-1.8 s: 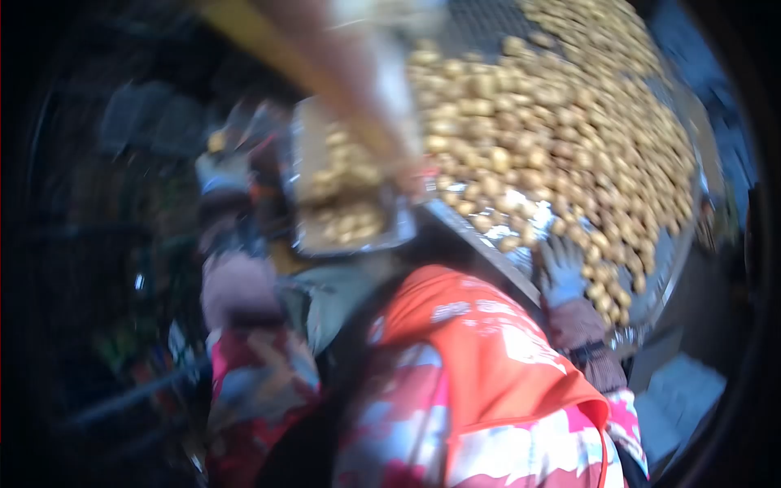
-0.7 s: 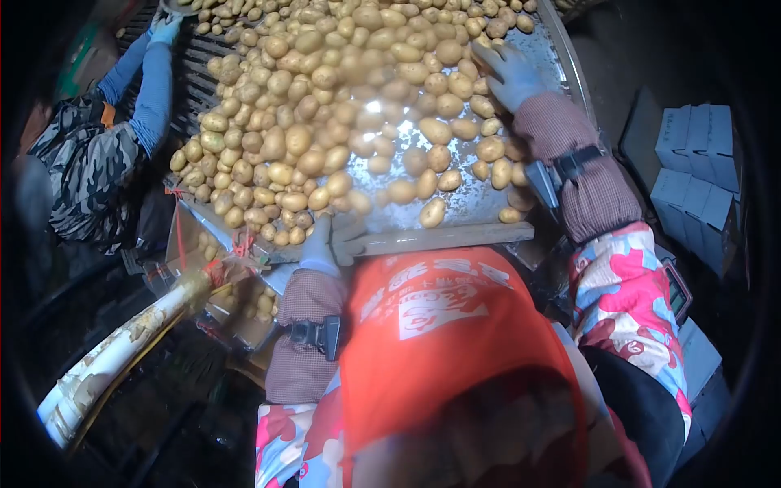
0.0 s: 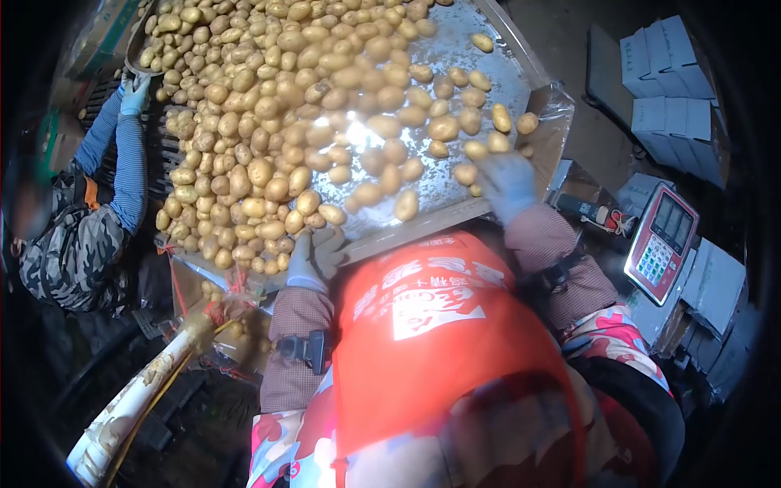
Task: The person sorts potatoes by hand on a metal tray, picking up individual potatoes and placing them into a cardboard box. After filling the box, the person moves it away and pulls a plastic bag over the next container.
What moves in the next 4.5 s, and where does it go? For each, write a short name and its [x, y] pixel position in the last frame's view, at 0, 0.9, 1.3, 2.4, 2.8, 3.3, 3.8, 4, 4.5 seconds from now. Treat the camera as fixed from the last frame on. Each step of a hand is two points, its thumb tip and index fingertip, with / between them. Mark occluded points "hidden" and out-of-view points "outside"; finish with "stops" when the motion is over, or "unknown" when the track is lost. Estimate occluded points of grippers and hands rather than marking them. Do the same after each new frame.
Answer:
handful of potatoes: hidden hidden [359, 248] [339, 249] [335, 276] [327, 293] [320, 300] [328, 302] [324, 312]
left hand: [303, 230]/[332, 232] [335, 210]/[370, 210] [349, 213]/[370, 211] [317, 225]/[350, 207] [343, 262]/[349, 242] [311, 274]/[327, 264] [301, 281]/[319, 270] [297, 287]/[317, 271] [294, 303]/[311, 291]
right hand: [488, 175]/[486, 167] [428, 131]/[432, 104] [457, 94]/[462, 71] [392, 177]/[381, 158] [393, 101]/[387, 84] [355, 131]/[345, 112] [345, 154]/[324, 140] [342, 148]/[332, 134] [334, 225]/[325, 209]

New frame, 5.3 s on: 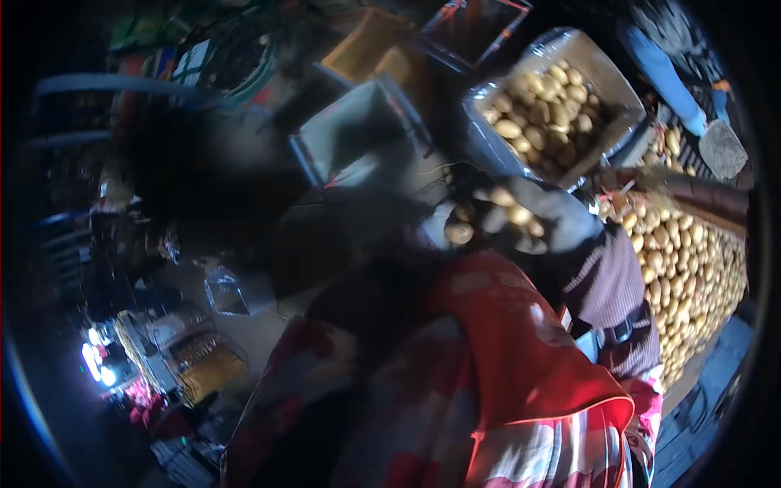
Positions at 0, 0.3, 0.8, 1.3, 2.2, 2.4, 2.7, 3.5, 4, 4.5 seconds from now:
handful of potatoes: [460, 227] [426, 202] outside hidden hidden hidden hidden hidden hidden hidden
handful of potatoes: [515, 212] [359, 122] hidden hidden hidden hidden hidden hidden hidden hidden
handful of potatoes: hidden hidden hidden hidden hidden hidden hidden [595, 343] [588, 305] hidden
left hand: [464, 190]/[483, 201] [413, 168]/[433, 172] outside [596, 252]/[578, 265] [606, 305]/[589, 316] [607, 299]/[587, 313] [608, 304]/[591, 317] [593, 356]/[602, 354] [599, 306]/[595, 307] [602, 215]/[599, 224]
right hand: [516, 197]/[492, 198] [466, 140]/[459, 136] [601, 275]/[607, 267] [586, 313]/[603, 306] [622, 365]/[634, 368] [602, 377]/[614, 374] [591, 382]/[605, 382] [621, 369]/[634, 372] [612, 366]/[615, 363] [669, 316]/[687, 309]

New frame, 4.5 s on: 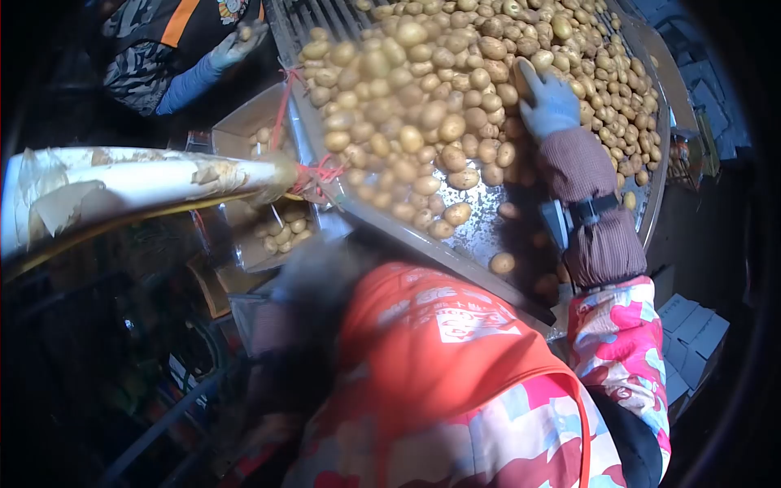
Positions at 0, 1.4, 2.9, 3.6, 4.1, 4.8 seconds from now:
oval yellow potato: [524, 81] [332, 284] [240, 298] [212, 332] [171, 307] hidden
left hand: [305, 245]/[322, 238] [313, 265]/[338, 261] [221, 301]/[226, 288] [198, 335]/[200, 319] [161, 310]/[163, 292] [421, 221]/[433, 240]
right hand: [522, 100]/[522, 62] [418, 133]/[401, 110] [243, 314]/[229, 293] [225, 276]/[205, 278] [395, 242]/[374, 221] [529, 266]/[545, 247]

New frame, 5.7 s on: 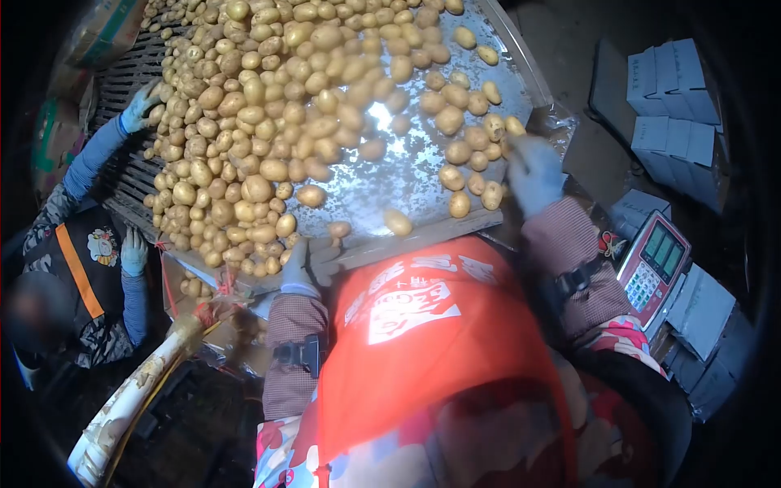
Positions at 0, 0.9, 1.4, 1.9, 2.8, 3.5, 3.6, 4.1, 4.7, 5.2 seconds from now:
oval yellow potato: [515, 128] [401, 197] [360, 210] [351, 220] [242, 345] hidden hidden hidden hidden hidden
oval yellow potato: hidden hidden hidden hidden hidden [402, 129] [390, 143] [292, 295] hidden hidden
left hand: [301, 235]/[328, 240] [377, 182]/[416, 168] [366, 197]/[381, 184] [326, 208]/[358, 191] [235, 344]/[239, 333] [337, 232]/[364, 229] [335, 206]/[366, 200] [290, 279]/[301, 277] [265, 296]/[285, 289] [273, 179]/[269, 169]
right hand: [508, 162]/[508, 143] [447, 125]/[447, 105] [406, 133]/[406, 127] [338, 104]/[337, 69] [443, 174]/[435, 157] [408, 140]/[396, 106] [390, 162]/[383, 123] [455, 108]/[448, 69] [440, 208]/[436, 194] [440, 98]/[438, 73]

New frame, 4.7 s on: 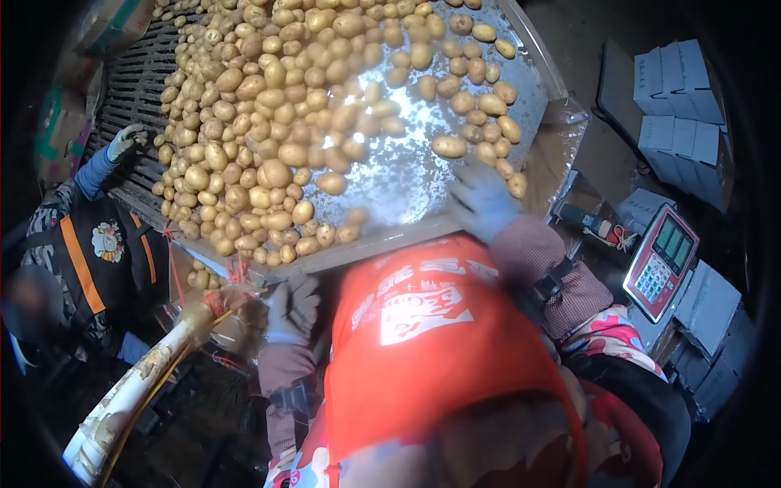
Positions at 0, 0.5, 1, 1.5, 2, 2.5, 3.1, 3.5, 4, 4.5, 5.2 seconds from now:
handful of potatoes: hidden hidden hidden [378, 181] [370, 210] [361, 239] [328, 265] [308, 289] [295, 304] [284, 354] hidden
left hand: [280, 285]/[300, 278] [296, 159]/[290, 151] [415, 169]/[411, 146] [361, 151]/[386, 143] [333, 208]/[321, 191] [374, 229]/[361, 188] [307, 244]/[332, 234] [283, 273]/[300, 262] [263, 286]/[279, 274] [258, 353]/[259, 342] [256, 325]/[276, 317]
right hand: [463, 194]/[459, 181] [462, 87]/[459, 64] [464, 100]/[461, 84] [394, 121]/[380, 105] [472, 89]/[458, 66] [389, 110]/[381, 84] [291, 162]/[257, 138] [319, 169]/[291, 159] [308, 166]/[297, 145] [334, 235]/[311, 225] [347, 261]/[321, 246]

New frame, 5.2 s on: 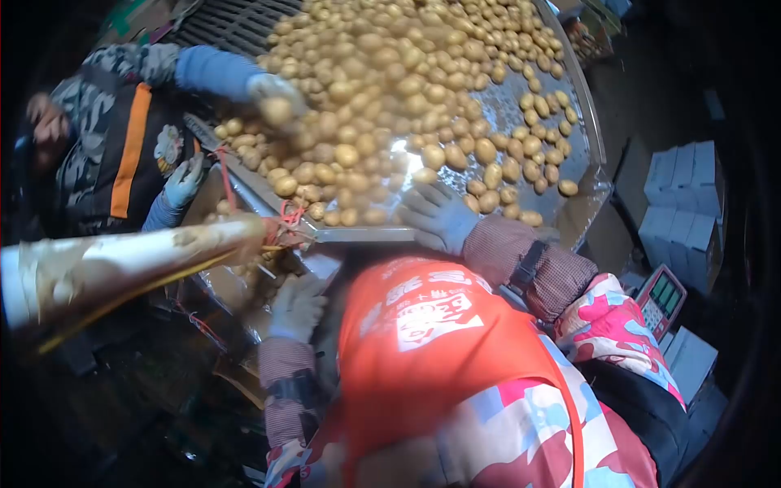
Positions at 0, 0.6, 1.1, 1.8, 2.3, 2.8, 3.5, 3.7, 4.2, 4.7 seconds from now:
round yellow potato: hidden hidden hidden [473, 170] [441, 215] [387, 244] hidden hidden hidden hidden
small yellow potato: hidden hidden hidden hidden hidden hidden [399, 200] [403, 223] [392, 213] [316, 302]
large brownish potato: hidden hidden hidden hidden hidden hidden hidden hidden [395, 184] [306, 276]
left hand: [289, 279]/[314, 277] [380, 199]/[400, 206] [379, 196]/[402, 207] [415, 177]/[441, 183] [463, 212]/[461, 191] [395, 239]/[397, 222] [413, 191]/[410, 183] [417, 214]/[412, 198] [388, 174]/[403, 164] [286, 271]/[297, 256]
right hand: [422, 235]/[406, 211] [538, 157]/[534, 135] [522, 200]/[522, 178] [482, 167]/[476, 143] [523, 109]/[520, 86] [422, 62]/[399, 43] [395, 129]/[381, 109] [395, 95]/[383, 82] [419, 132]/[411, 120] [463, 170]/[450, 152]

